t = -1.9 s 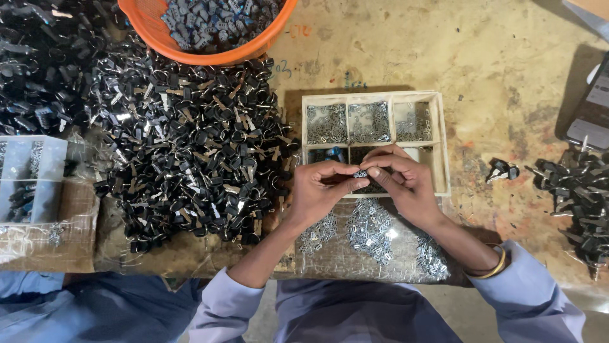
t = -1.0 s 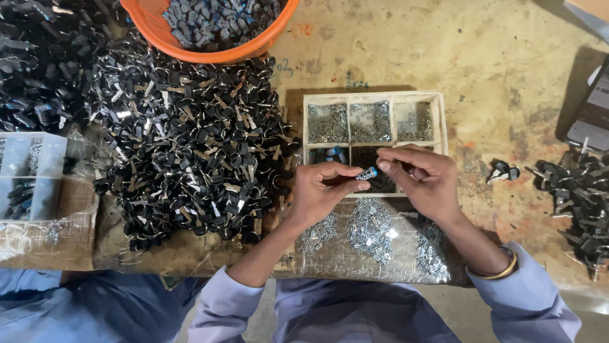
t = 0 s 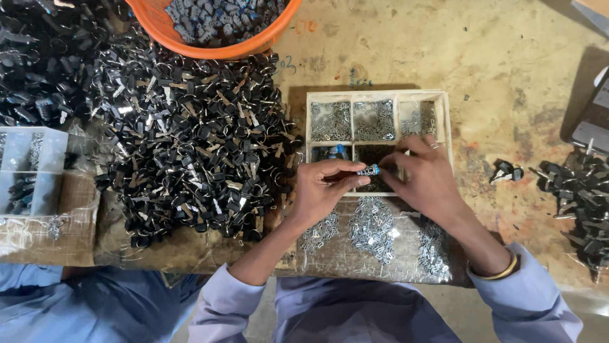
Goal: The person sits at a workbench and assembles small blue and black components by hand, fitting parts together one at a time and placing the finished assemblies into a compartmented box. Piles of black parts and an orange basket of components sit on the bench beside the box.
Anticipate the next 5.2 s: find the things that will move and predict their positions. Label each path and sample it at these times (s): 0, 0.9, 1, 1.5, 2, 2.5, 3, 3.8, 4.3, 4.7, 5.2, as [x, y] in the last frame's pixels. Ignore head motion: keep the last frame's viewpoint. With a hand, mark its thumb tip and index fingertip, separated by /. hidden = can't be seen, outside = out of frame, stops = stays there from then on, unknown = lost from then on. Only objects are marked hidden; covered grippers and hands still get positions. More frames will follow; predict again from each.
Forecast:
blue-tipped metal lock cylinder: [368, 171] [366, 174] [365, 175] [367, 175] [368, 171] [369, 171] [366, 172] [355, 206] [347, 281] [347, 271] [357, 268]
left hand: [363, 178]/[364, 165] [364, 180]/[362, 171] [363, 180]/[361, 170] [361, 181]/[360, 173] [361, 179]/[360, 172] [360, 179]/[359, 171] [362, 180]/[360, 171] [346, 213]/[341, 205] [344, 290]/[338, 274] [345, 279]/[341, 266] [350, 279]/[348, 269]
right hand: [384, 173]/[384, 162] [376, 174]/[369, 168] [374, 175]/[368, 170] [381, 173]/[376, 166] [384, 172]/[382, 163] [382, 166]/[383, 160] [381, 166]/[379, 160] [416, 238]/[422, 226] [398, 289]/[421, 263] [384, 292]/[386, 285] [365, 280]/[367, 265]

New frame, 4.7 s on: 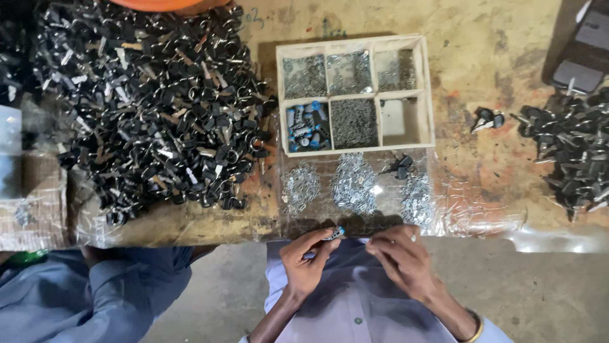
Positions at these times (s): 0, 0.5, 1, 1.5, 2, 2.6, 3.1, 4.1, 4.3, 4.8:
blue-tipped metal lock cylinder: [335, 234] [344, 230] [311, 231] [327, 233] [331, 231] [324, 230] [353, 239] [340, 232] stops
left hand: [333, 242]/[329, 230] [338, 242]/[335, 232] [309, 240]/[303, 229] [327, 240]/[320, 229] [331, 239]/[323, 230] [322, 241]/[315, 230] [349, 246]/[344, 234] [335, 241]/[331, 231] stops
right hand: [371, 251]/[372, 244] [352, 241]/[353, 226] [330, 225]/[331, 201] [354, 239]/[347, 230] [343, 237]/[351, 223] [353, 249]/[345, 239] [367, 226]/[364, 219] [364, 234]/[355, 219] [357, 235]/[359, 217] [368, 243]/[368, 237]

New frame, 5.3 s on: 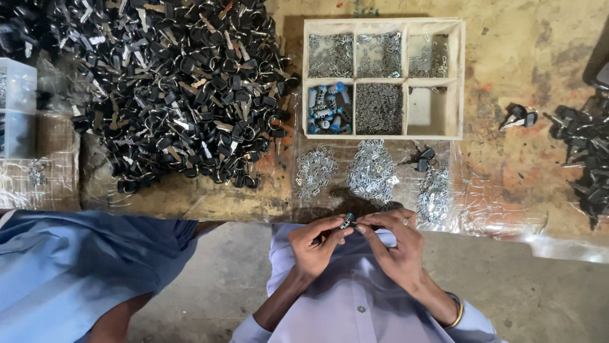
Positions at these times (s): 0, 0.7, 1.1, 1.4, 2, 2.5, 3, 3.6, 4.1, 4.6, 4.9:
right hand: [361, 229]/[369, 218] [364, 227]/[368, 219] [363, 226]/[365, 217] [409, 199]/[424, 181] [404, 217]/[418, 197] [393, 239]/[395, 225] [382, 241]/[383, 233] [370, 233]/[367, 224] [365, 233]/[367, 226] [399, 219]/[410, 202] [390, 229]/[413, 198]

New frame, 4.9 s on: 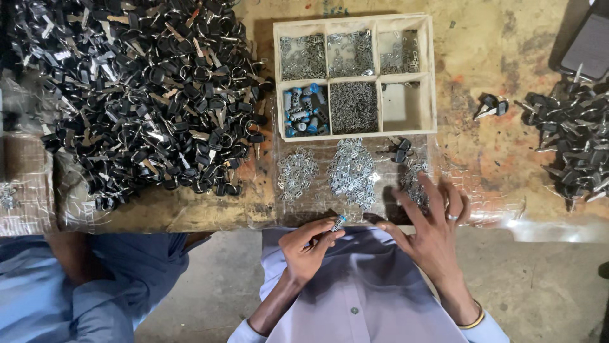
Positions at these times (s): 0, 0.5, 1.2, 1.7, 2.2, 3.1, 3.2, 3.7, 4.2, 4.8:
pair of black-headed keys: [401, 151] [401, 151] [401, 151] [401, 151] [401, 151] [401, 151] [401, 151] [409, 163] [373, 218] [496, 120]
left hand: [335, 232]/[330, 222] [333, 230]/[327, 220] [336, 229]/[331, 219] [335, 230]/[333, 221] [332, 227]/[327, 219] [335, 231]/[334, 226] [340, 236]/[338, 230] [345, 231]/[340, 219] [337, 227]/[336, 217] [360, 265]/[350, 240]
right hand: [378, 225]/[398, 193] [385, 230]/[389, 213] [356, 230]/[350, 222] [349, 232]/[348, 222] [364, 228]/[362, 216] [347, 237]/[347, 219] [347, 240]/[350, 218] [406, 166]/[417, 156] [371, 223]/[368, 210] [501, 146]/[503, 146]

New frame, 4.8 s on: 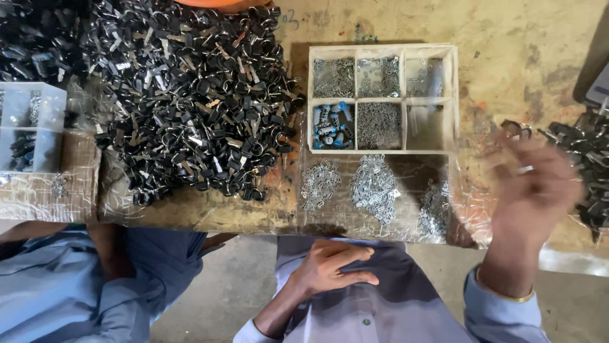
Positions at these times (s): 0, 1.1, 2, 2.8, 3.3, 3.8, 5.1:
pair of black-headed keys: [514, 129] [444, 194] [425, 172] stops
left hand: [374, 281]/[366, 256] [343, 131]/[338, 121] [334, 138]/[337, 128] [327, 138]/[337, 127] [324, 136]/[334, 127] [324, 136]/[336, 127] [361, 133]/[363, 118]
right hand: [523, 171]/[526, 171] [448, 191]/[443, 184] [414, 133]/[409, 126] outside outside outside [386, 135]/[384, 125]

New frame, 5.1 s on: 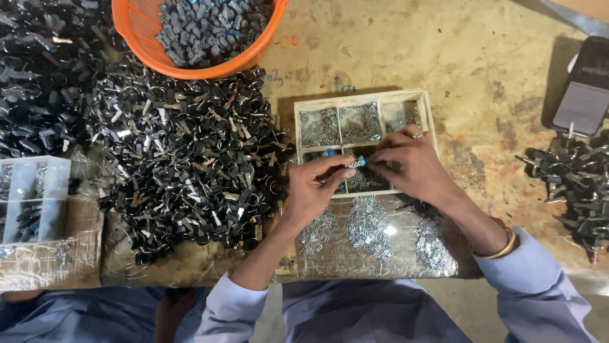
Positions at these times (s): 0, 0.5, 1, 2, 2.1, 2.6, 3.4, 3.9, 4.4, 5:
right hand: [376, 170]/[373, 162] [371, 164]/[363, 159] [372, 166]/[370, 160] [366, 167]/[361, 159] [365, 170]/[360, 162] [367, 171]/[360, 163] [367, 172]/[360, 167] [370, 172]/[362, 166] [370, 175]/[372, 165] [369, 165]/[364, 156]

